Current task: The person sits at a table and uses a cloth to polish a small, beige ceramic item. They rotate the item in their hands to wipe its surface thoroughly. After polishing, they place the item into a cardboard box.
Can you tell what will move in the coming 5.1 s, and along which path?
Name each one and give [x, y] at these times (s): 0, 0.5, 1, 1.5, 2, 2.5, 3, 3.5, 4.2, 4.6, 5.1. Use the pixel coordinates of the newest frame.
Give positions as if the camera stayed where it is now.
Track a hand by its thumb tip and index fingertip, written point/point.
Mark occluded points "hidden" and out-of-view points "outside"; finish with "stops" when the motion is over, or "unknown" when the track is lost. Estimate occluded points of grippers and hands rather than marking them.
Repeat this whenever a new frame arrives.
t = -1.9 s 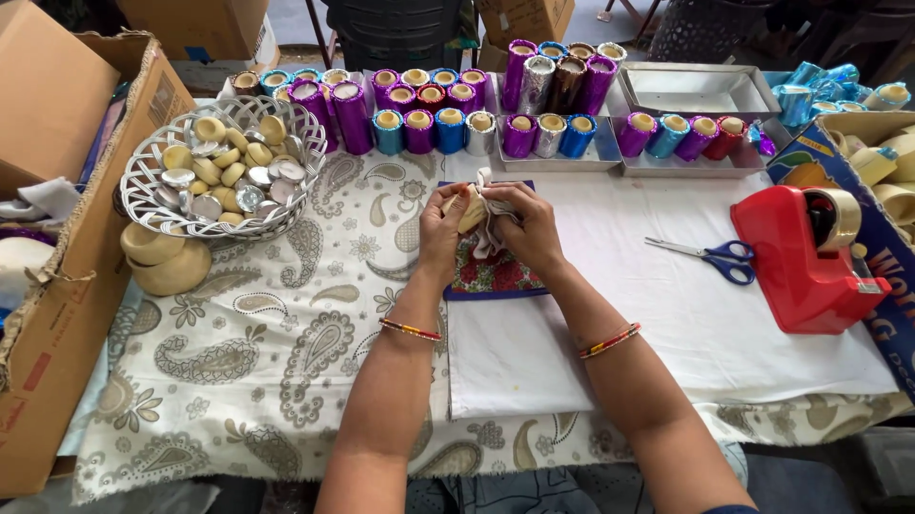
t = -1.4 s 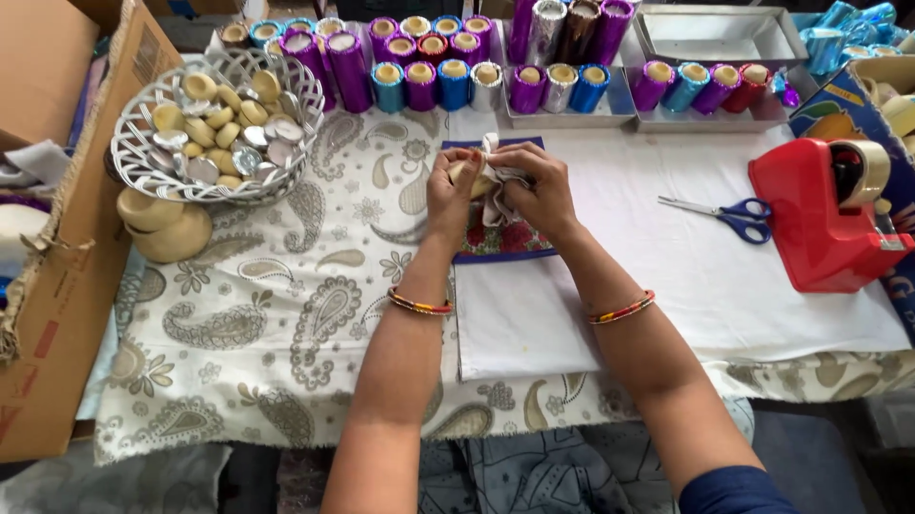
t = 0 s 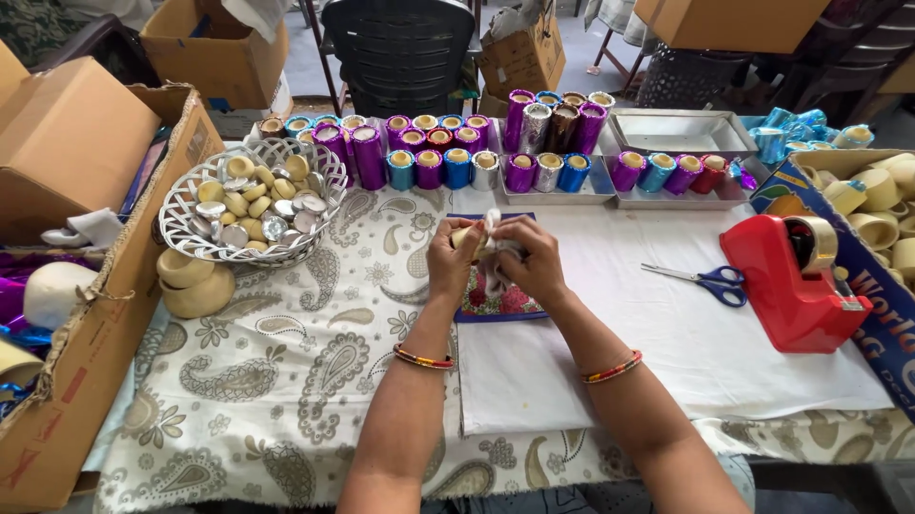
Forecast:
small beige cylindrical ceramic item: [469, 240] [477, 228] [481, 230] [465, 233] [480, 246] [474, 244] [467, 254] [482, 256] [467, 250] [464, 253] [477, 257]
white polishing cloth: [495, 248] [503, 219] [502, 215] [480, 217] [497, 214] [493, 217] [476, 232] [497, 221] [475, 230] [469, 233] [490, 224]
left hand: [480, 223]/[473, 228] [483, 224]/[472, 223] [472, 223]/[468, 220] [463, 224]/[456, 213] [463, 224]/[475, 220] [452, 225]/[469, 222] [448, 231]/[479, 223] [462, 230]/[481, 227] [448, 229]/[477, 224] [443, 231]/[479, 224] [458, 228]/[482, 227]
right hand: [503, 248]/[495, 233] [503, 233]/[501, 212] [498, 239]/[493, 213] [481, 253]/[473, 239] [489, 237]/[487, 217] [487, 246]/[482, 228] [477, 268]/[469, 251] [492, 256]/[483, 237] [475, 269]/[465, 255] [477, 269]/[465, 257] [488, 259]/[478, 248]

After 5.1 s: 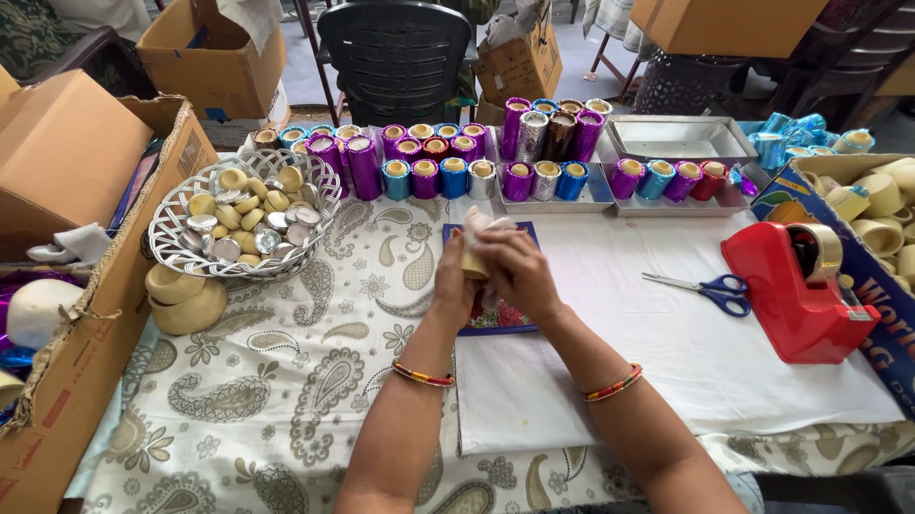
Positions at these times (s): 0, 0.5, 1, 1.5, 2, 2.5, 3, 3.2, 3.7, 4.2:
white polishing cloth: [485, 228] [491, 249] [457, 236] [472, 235] [464, 239] [495, 258] [495, 266] [488, 265] [493, 269] [490, 274]
left hand: [454, 233]/[478, 231] [468, 232]/[471, 231] [451, 231]/[471, 225] [448, 233]/[464, 225] [451, 233]/[465, 231] [467, 238]/[471, 228] [459, 234]/[466, 239] [443, 230]/[451, 237] [461, 231]/[464, 240] [464, 228]/[466, 236]
right hand: [484, 263]/[473, 252] [495, 250]/[486, 238] [468, 270]/[458, 244] [479, 256]/[470, 228] [471, 267]/[459, 240] [494, 243]/[487, 221] [487, 244]/[479, 230] [481, 251]/[473, 234] [484, 245]/[477, 231] [493, 236]/[483, 235]

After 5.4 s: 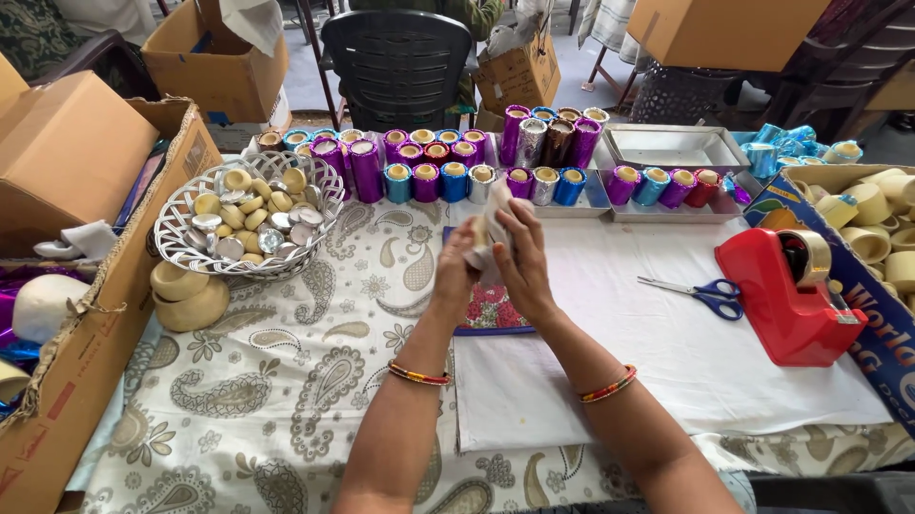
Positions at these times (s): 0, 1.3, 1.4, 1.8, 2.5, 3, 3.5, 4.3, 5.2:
small beige cylindrical ceramic item: [475, 251] [504, 262] [482, 258] [480, 254] [475, 250] [467, 253] [463, 254] [473, 249] [465, 244]
white polishing cloth: [493, 221] [517, 233] [495, 218] [486, 211] [486, 217] [481, 227] [473, 231] [485, 223] [486, 223]
left hand: [465, 234]/[474, 217] [506, 249]/[501, 240] [493, 242]/[488, 235] [464, 233]/[485, 224] [459, 228]/[470, 220] [456, 229]/[468, 225] [448, 225]/[465, 218] stops
right hand: [496, 241]/[496, 222] [528, 223]/[519, 214] [511, 229]/[511, 203] [497, 239]/[497, 208] [486, 256]/[475, 233] stops

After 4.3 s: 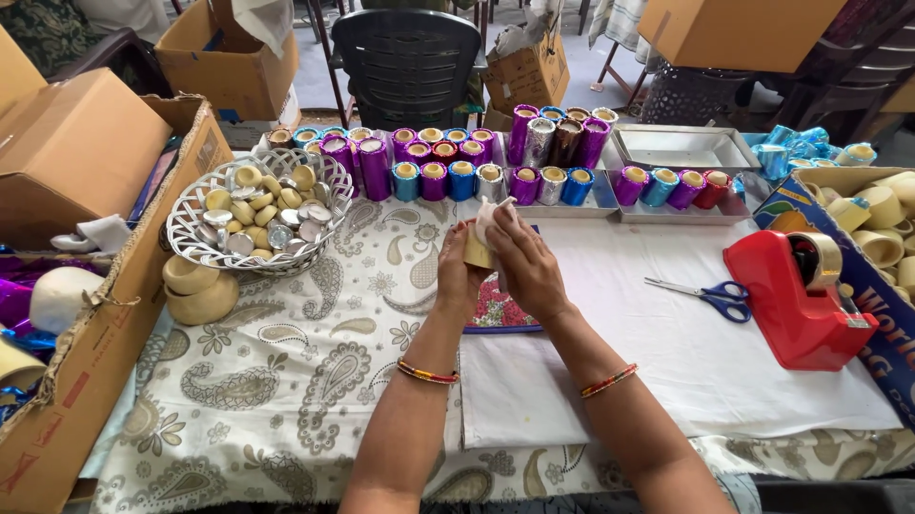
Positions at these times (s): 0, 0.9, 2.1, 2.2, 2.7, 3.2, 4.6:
small beige cylindrical ceramic item: [479, 247] [471, 242] [474, 254] [472, 244] [469, 246] [470, 255] [458, 237]
white polishing cloth: [492, 221] [493, 221] [479, 230] [485, 223] [485, 229] [479, 232] [487, 271]
right hand: [491, 254]/[479, 233] [488, 255]/[481, 229] [481, 260]/[477, 232] [486, 258]/[479, 230] [476, 267]/[474, 234] [479, 267]/[474, 236] [496, 250]/[485, 233]

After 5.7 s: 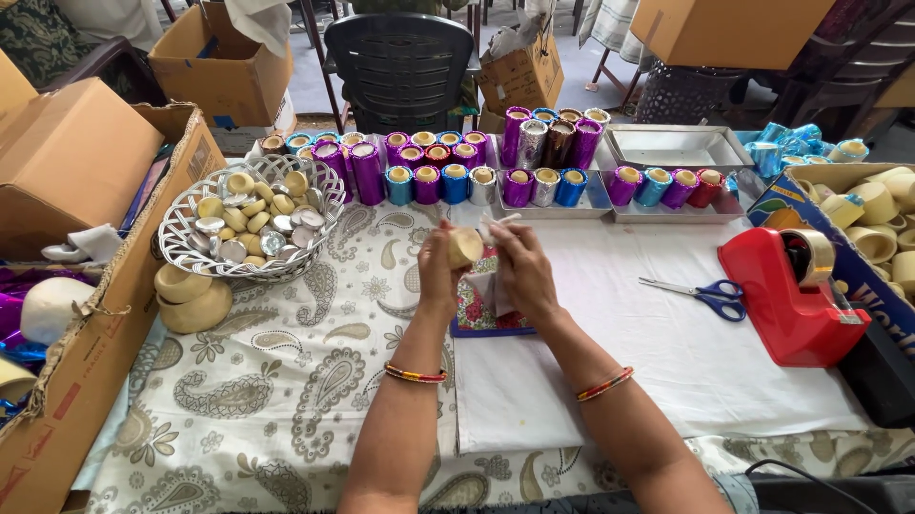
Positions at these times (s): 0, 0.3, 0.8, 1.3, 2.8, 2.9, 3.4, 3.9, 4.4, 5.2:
small beige cylindrical ceramic item: [463, 247] [479, 253] [465, 247] [481, 253] [463, 256] [468, 251] [468, 249] [465, 251] [466, 240] [459, 243]
white polishing cloth: [499, 271] [486, 270] [482, 272] [492, 231] [478, 253] [482, 251] [480, 252] [478, 256] stops
left hand: [441, 227]/[450, 222] [475, 232]/[472, 223] [461, 230]/[465, 224] [473, 235]/[478, 228] [449, 223]/[456, 223] [455, 225]/[465, 221] [456, 225]/[464, 223] [452, 225]/[466, 229] [440, 227]/[460, 225] [439, 232]/[453, 224]
right hand: [498, 246]/[490, 228] [498, 249]/[488, 226] [493, 253]/[481, 232] [497, 247]/[488, 222] [476, 267]/[465, 240] [479, 265]/[467, 239] [479, 262]/[470, 240] [480, 262]/[474, 238] [471, 274]/[463, 249] [474, 268]/[463, 245]

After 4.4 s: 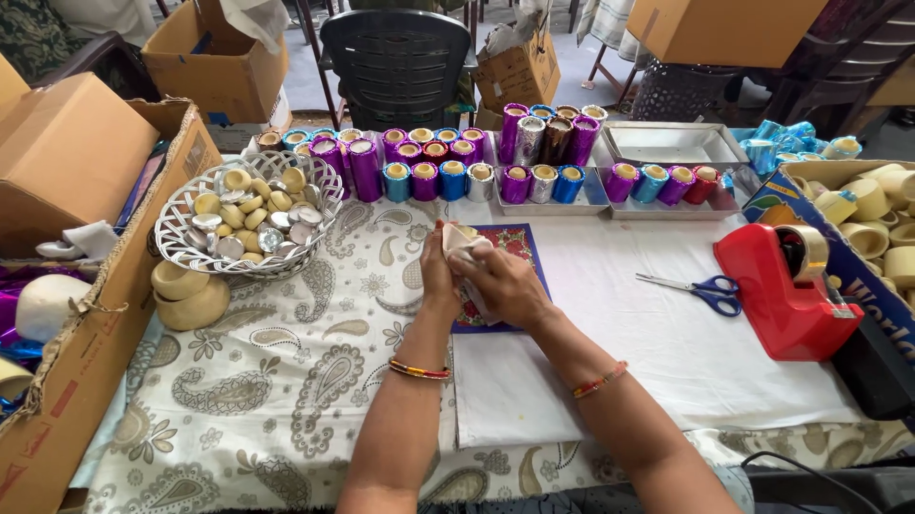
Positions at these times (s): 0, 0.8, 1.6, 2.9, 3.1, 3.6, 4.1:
white polishing cloth: [466, 257] [471, 256] [466, 254] [468, 254] [471, 249] [478, 252] [498, 269]
right hand: [469, 272]/[461, 247] [472, 266]/[461, 243] [469, 268]/[459, 244] [469, 267]/[460, 244] [475, 264]/[463, 238] [478, 259]/[466, 236] [500, 242]/[493, 220]

